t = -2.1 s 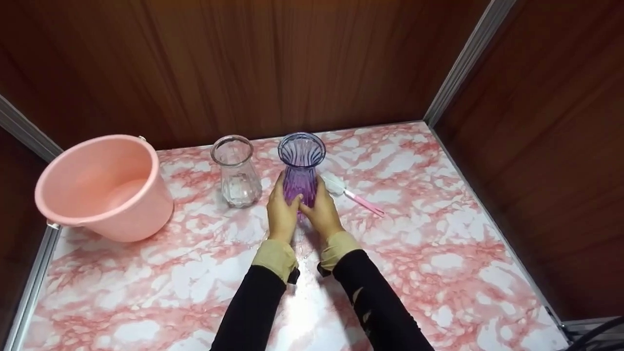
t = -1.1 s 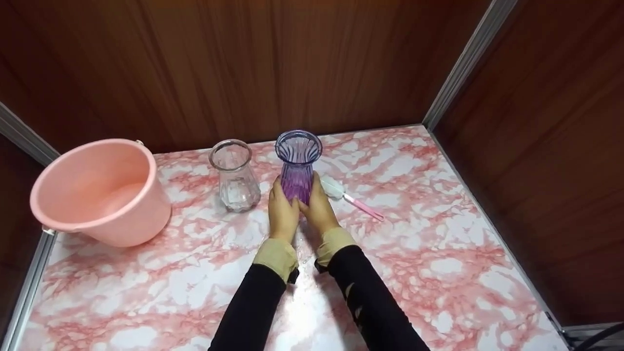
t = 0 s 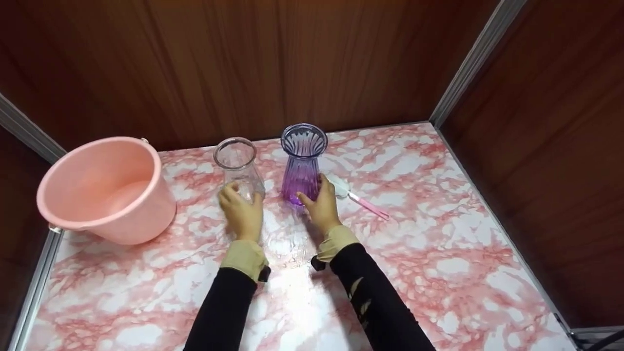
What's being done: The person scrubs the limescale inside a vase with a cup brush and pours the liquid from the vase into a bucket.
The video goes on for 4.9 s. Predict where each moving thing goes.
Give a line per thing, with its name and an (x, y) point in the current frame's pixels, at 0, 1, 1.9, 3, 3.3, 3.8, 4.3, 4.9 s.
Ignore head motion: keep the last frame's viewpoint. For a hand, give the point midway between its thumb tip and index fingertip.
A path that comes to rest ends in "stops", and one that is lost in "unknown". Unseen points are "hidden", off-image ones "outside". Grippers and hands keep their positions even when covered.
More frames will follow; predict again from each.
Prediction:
clear glass vase: (240, 173) (240, 172) (244, 183) (273, 217) (277, 223) (282, 231) stops
left hand: (253, 185) (243, 170) (244, 178) (274, 218) (278, 222) (292, 224) stops
right hand: (315, 180) (295, 197) (283, 205) (285, 223) (288, 229) (293, 237) (296, 240) (299, 236)

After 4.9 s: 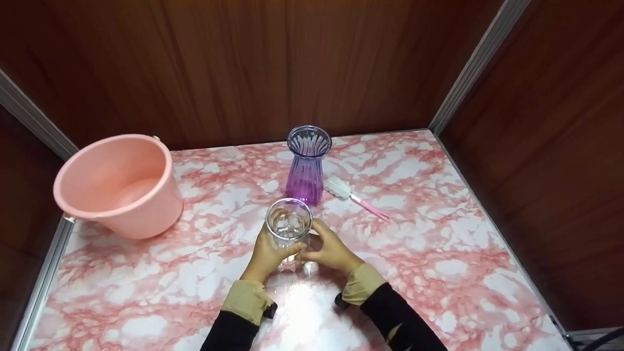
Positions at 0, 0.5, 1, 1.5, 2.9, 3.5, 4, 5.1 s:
cup brush with pink handle and white sponge head: (354, 197) (354, 197) (353, 197) (353, 197) (367, 192) (367, 210) (368, 203) (325, 204)
right hand: (302, 233) (349, 205) (379, 204) (380, 208) (404, 172) (405, 174) (409, 174) (377, 179)

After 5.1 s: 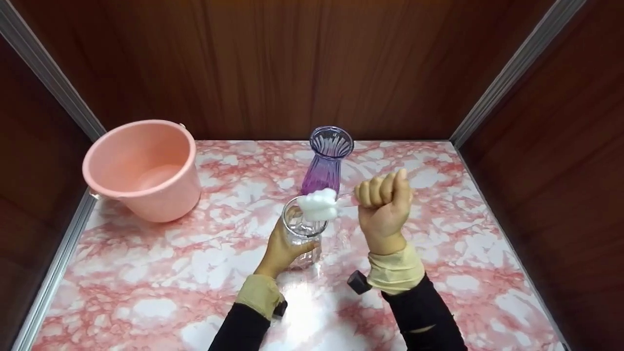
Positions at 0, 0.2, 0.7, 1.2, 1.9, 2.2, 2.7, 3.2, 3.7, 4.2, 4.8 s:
cup brush with pink handle and white sponge head: (347, 205) (339, 207) (324, 214) (317, 218) (307, 225) (304, 225) (299, 227) stops
right hand: (402, 185) (387, 188) (363, 194) (348, 201) (316, 212) (311, 212) (299, 214) stops

